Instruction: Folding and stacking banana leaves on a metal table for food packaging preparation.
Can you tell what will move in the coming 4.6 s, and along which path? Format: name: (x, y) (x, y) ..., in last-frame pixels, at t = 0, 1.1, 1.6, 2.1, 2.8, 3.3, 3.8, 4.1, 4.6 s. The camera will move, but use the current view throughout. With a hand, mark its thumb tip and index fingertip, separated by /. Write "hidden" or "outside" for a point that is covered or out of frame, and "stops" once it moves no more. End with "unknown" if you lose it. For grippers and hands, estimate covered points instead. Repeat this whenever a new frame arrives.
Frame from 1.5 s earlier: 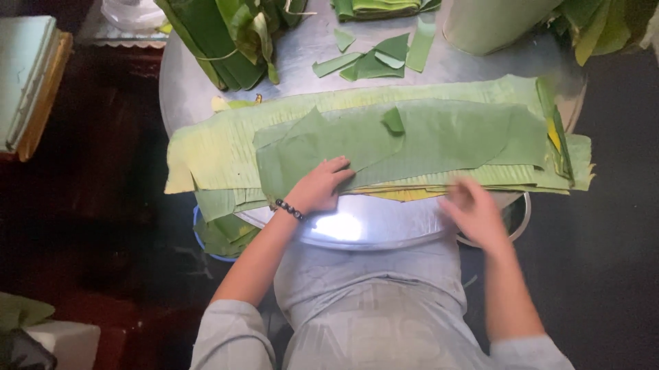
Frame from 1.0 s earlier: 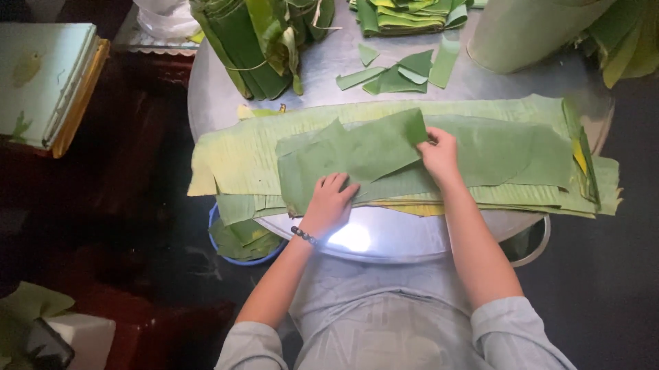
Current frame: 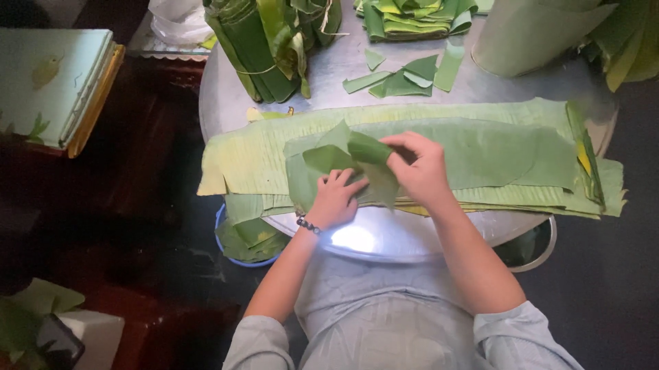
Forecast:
short green banana leaf piece: (345, 164) (339, 171) (330, 167) (547, 246) (529, 242) stops
long green banana leaf: (443, 156) (443, 156) (443, 156) (431, 164) (448, 161) (446, 157) (459, 180) (434, 171) (452, 168)
left hand: (351, 201)/(367, 184) (320, 177)/(308, 169) (305, 177)/(278, 150) (296, 187)/(289, 178) (302, 202)/(276, 178) (321, 203)/(286, 173) (338, 198)/(304, 163) (325, 213)/(303, 186) (295, 203)/(280, 183)
right hand: (391, 154)/(382, 143) (356, 160)/(374, 140) (354, 171)/(354, 160) (549, 259)/(556, 246) (528, 258)/(521, 270) (484, 265)/(487, 269) (394, 219)/(371, 223) (398, 189)/(396, 192) (412, 184)/(407, 195)

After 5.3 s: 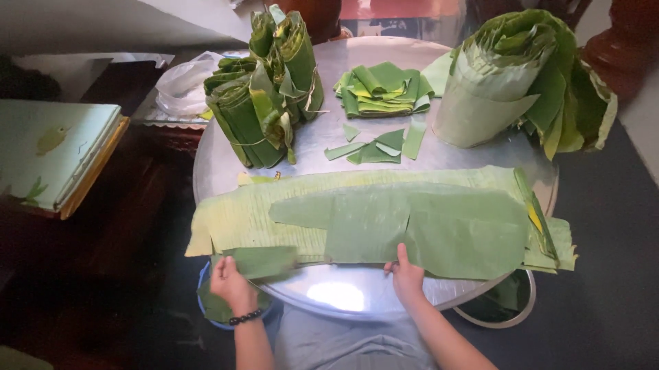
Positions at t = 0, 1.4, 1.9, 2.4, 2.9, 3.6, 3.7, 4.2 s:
long green banana leaf: (422, 231) (411, 231) (401, 224) (397, 228) (400, 224) stops
narrow banana leaf strip: (257, 262) (337, 168) stops
left hand: (228, 259)/(224, 257) (329, 262)/(318, 240) (309, 248)/(305, 228) (362, 270)/(361, 256) (355, 279)/(356, 259) (367, 275)/(366, 252) (367, 275)/(362, 252) (361, 278)/(359, 254)
right hand: (400, 244)/(392, 263) (383, 254)/(388, 244) (385, 249)/(390, 247) (382, 246)/(393, 264) (383, 244)/(395, 263) (387, 248)/(398, 258) (391, 248)/(398, 261) (369, 256)/(382, 253)

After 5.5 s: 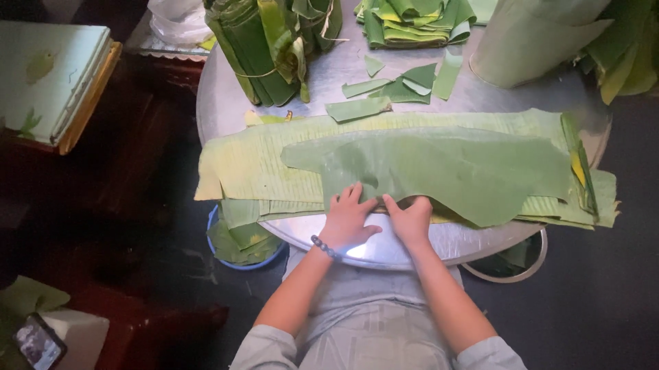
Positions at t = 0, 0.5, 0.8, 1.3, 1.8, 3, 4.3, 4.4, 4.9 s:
long green banana leaf: (427, 177) (440, 168) (478, 149) (389, 178) (381, 165) (475, 170) hidden hidden hidden
left hand: (383, 233)/(377, 204) (363, 179)/(363, 173) (360, 193)/(360, 175) (335, 193)/(322, 172) (376, 221)/(379, 201) (337, 194)/(346, 182) (355, 194)/(348, 171) stops
right hand: (387, 204)/(404, 195) (417, 195)/(451, 174) (442, 188)/(471, 172) (388, 192)/(399, 201) (391, 191)/(399, 194) (402, 204)/(394, 216) (436, 240)/(436, 241) (468, 250)/(468, 253) (369, 237)/(366, 234)

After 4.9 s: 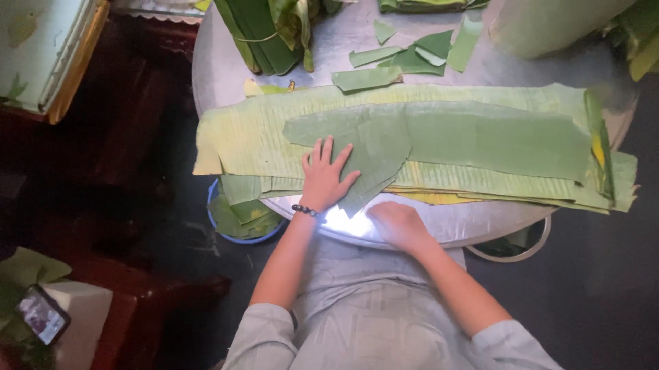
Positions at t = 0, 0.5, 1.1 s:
right hand: (373, 215)/(370, 211) (378, 207)/(379, 207) (414, 253)/(414, 252)

